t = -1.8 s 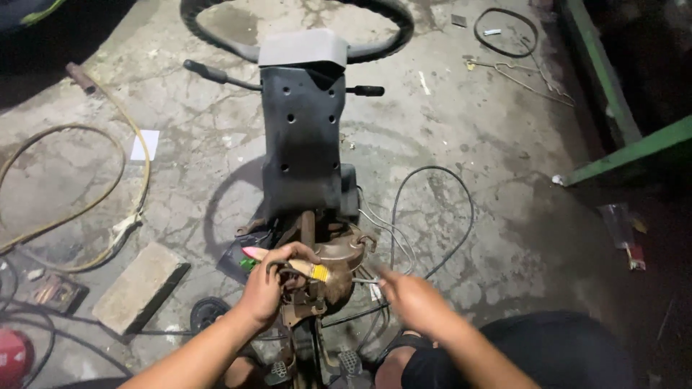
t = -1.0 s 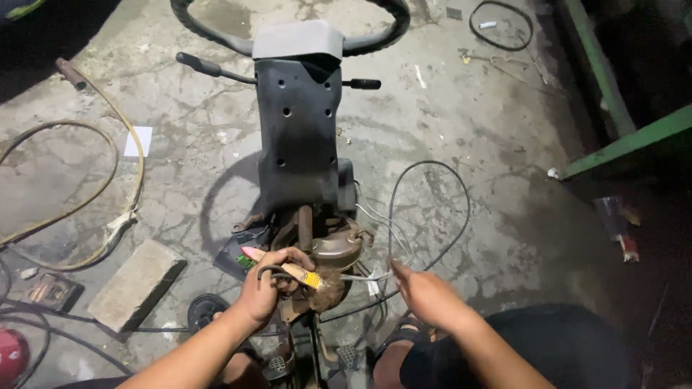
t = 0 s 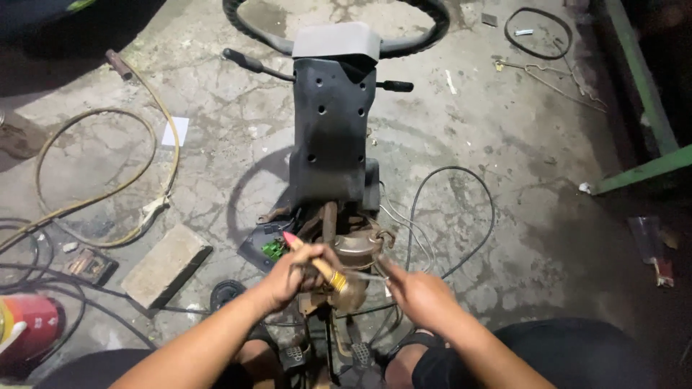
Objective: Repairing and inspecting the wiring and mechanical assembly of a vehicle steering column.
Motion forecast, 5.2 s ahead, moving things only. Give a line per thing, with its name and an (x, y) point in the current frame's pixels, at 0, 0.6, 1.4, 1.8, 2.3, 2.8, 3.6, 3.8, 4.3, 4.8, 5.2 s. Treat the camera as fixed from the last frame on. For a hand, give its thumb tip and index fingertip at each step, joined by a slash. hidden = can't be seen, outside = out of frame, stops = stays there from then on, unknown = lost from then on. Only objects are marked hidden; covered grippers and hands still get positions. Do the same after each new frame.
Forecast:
wooden paintbrush with red tip: (321, 266) (330, 242) (328, 336) (325, 338) (335, 289) (321, 267) (303, 255) (305, 270) (303, 286) (295, 272) (281, 280)
bundle of grey cables: (368, 277) (355, 273) (350, 301) stops
left hand: (323, 249)/(336, 271) (332, 236)/(357, 226) (333, 342)/(336, 337) (336, 339)/(333, 336) (349, 296)/(355, 300) (334, 265)/(319, 269) (312, 257)/(308, 256) (308, 272)/(305, 268) (297, 293)/(292, 287) (287, 280)/(280, 273) (276, 290)/(272, 283)
right hand: (388, 285)/(377, 258) (375, 275)/(368, 259) (374, 304)/(359, 276) (379, 305)/(356, 273) (391, 259)/(379, 233) (380, 257)/(376, 244) (348, 241)/(333, 225) (344, 260)/(325, 246) (344, 262)/(324, 252) (331, 257)/(322, 257) (338, 272)/(339, 274)

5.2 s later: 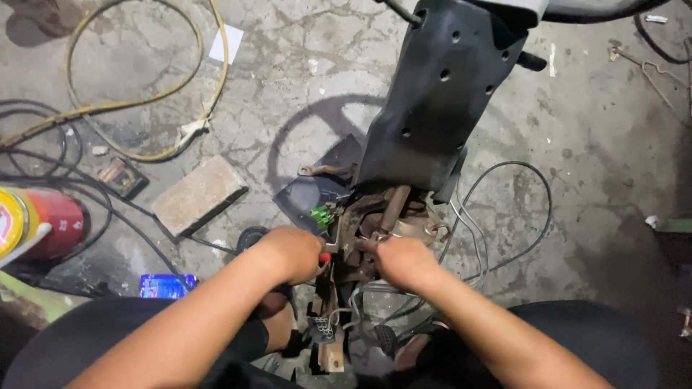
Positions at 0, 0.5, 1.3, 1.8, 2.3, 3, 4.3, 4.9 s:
wooden paintbrush with red tip: (324, 257) (329, 293) (328, 280) (330, 279) (334, 276) (353, 225) (354, 263) (353, 266)
left hand: (318, 268)/(313, 256) (321, 298)/(313, 289) (315, 285)/(304, 277) (317, 279)/(308, 275) (320, 272)/(318, 267) (366, 228)/(358, 222) (332, 260)/(360, 239) (337, 267)/(357, 250)
right hand: (385, 262)/(383, 262) (390, 273)/(390, 274) (382, 267)/(365, 258) (387, 256)/(367, 241) (387, 247)/(367, 230) (443, 240)/(429, 228) (407, 227)/(406, 214) (398, 239)/(400, 215)

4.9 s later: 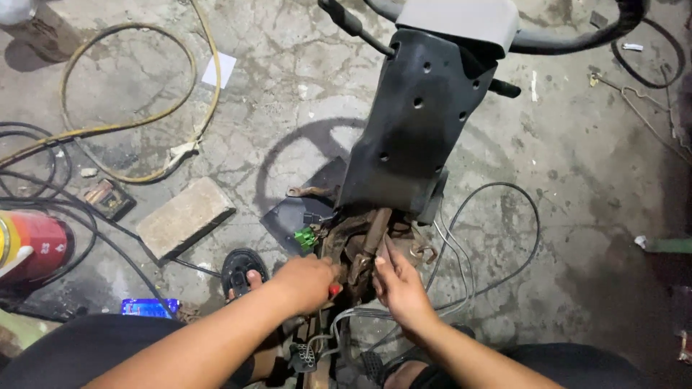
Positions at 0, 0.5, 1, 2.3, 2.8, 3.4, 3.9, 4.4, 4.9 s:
wooden paintbrush with red tip: (335, 286) (333, 288) (349, 249) (336, 268) (334, 250) (319, 256) (315, 257) (320, 258) (323, 259)
black steering wheel with grey hub: (460, 15) (460, 15) (460, 15) (467, 7) (476, 28) stops
left hand: (319, 288)/(340, 270) (326, 290)/(340, 265) (347, 262)/(344, 255) (336, 286)/(324, 271) (336, 262)/(323, 261) (330, 267)/(325, 251) (330, 265)/(323, 254) (333, 267)/(328, 266) (337, 271)/(333, 261)
right hand: (379, 259)/(383, 234) (397, 288)/(406, 306) (439, 280)/(422, 269) (544, 7)/(554, 11) (408, 207)/(425, 187) (373, 286)/(357, 271) (386, 287)/(360, 274) (381, 287)/(356, 269) (375, 278)/(348, 255)

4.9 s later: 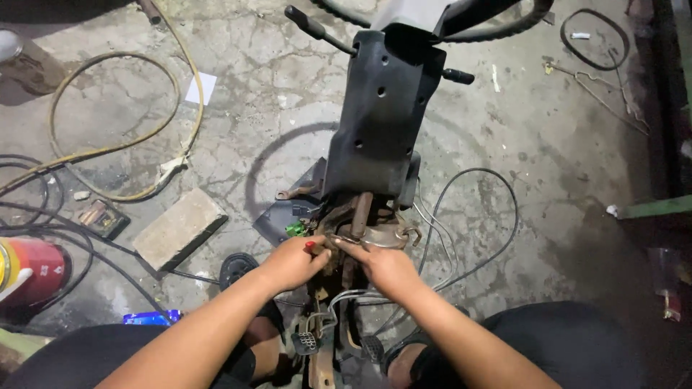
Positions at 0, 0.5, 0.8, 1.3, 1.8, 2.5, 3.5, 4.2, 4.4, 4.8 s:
wooden paintbrush with red tip: (316, 246) (336, 276) (323, 276) (322, 280) (324, 287) (326, 289) (330, 284) (329, 278) (331, 277) (332, 286)
left hand: (329, 255)/(325, 247) (331, 276)/(344, 263) (312, 275)/(316, 276) (319, 275)/(331, 264) (303, 281)/(334, 267) (319, 288)/(329, 275) (319, 287)/(327, 273) (315, 284)/(326, 269) (317, 277)/(330, 264) (318, 283)/(332, 276)
right hand: (366, 260)/(339, 241) (400, 266)/(380, 251) (391, 267)/(385, 254) (361, 270)/(360, 252) (385, 284)/(359, 258) (368, 271)/(360, 273) (372, 266)/(349, 258) (385, 267)/(355, 256) (367, 267)/(343, 252) (365, 268)/(342, 251)

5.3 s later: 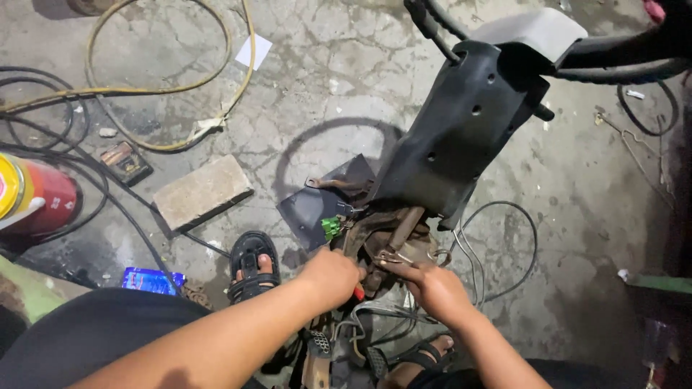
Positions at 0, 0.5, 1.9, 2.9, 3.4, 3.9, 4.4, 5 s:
wooden paintbrush with red tip: (358, 290) (356, 286) (353, 281) (350, 284) (352, 279) (356, 265) (360, 266) (356, 260)
left hand: (349, 280)/(353, 278) (347, 278)/(351, 274) (341, 288)/(350, 268) (341, 286)/(349, 268) (339, 280)/(351, 263) (345, 265)/(356, 258) (366, 272)/(362, 259) (364, 268)/(365, 255)
right hand: (412, 281)/(388, 269) (394, 274)/(372, 260) (397, 275)/(375, 261) (396, 277)/(378, 262) (402, 279)/(381, 260) (394, 281)/(377, 260) (401, 288)/(382, 266) (402, 286)/(385, 265)

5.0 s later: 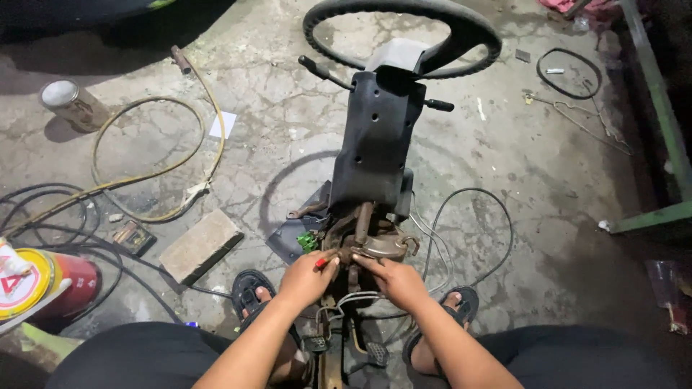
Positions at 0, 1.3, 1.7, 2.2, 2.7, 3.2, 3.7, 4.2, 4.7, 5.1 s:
wooden paintbrush with red tip: (328, 258) (327, 264) (329, 267) (322, 265) (306, 246) (310, 252) (315, 255) (319, 259) stops
left hand: (334, 261)/(336, 253) (333, 263)/(336, 257) (339, 268)/(335, 259) (332, 266)/(325, 256) (314, 249)/(308, 239) (314, 262)/(311, 248) (317, 262)/(315, 249) (320, 265)/(319, 251) stops
right hand: (376, 273)/(357, 258) (371, 271)/(352, 257) (365, 276)/(354, 263) (364, 278)/(352, 264) (361, 279)/(345, 270) (358, 286)/(364, 289) (360, 287)/(351, 279) (356, 275)/(342, 265) (363, 266)/(353, 255) (353, 257)/(356, 262)

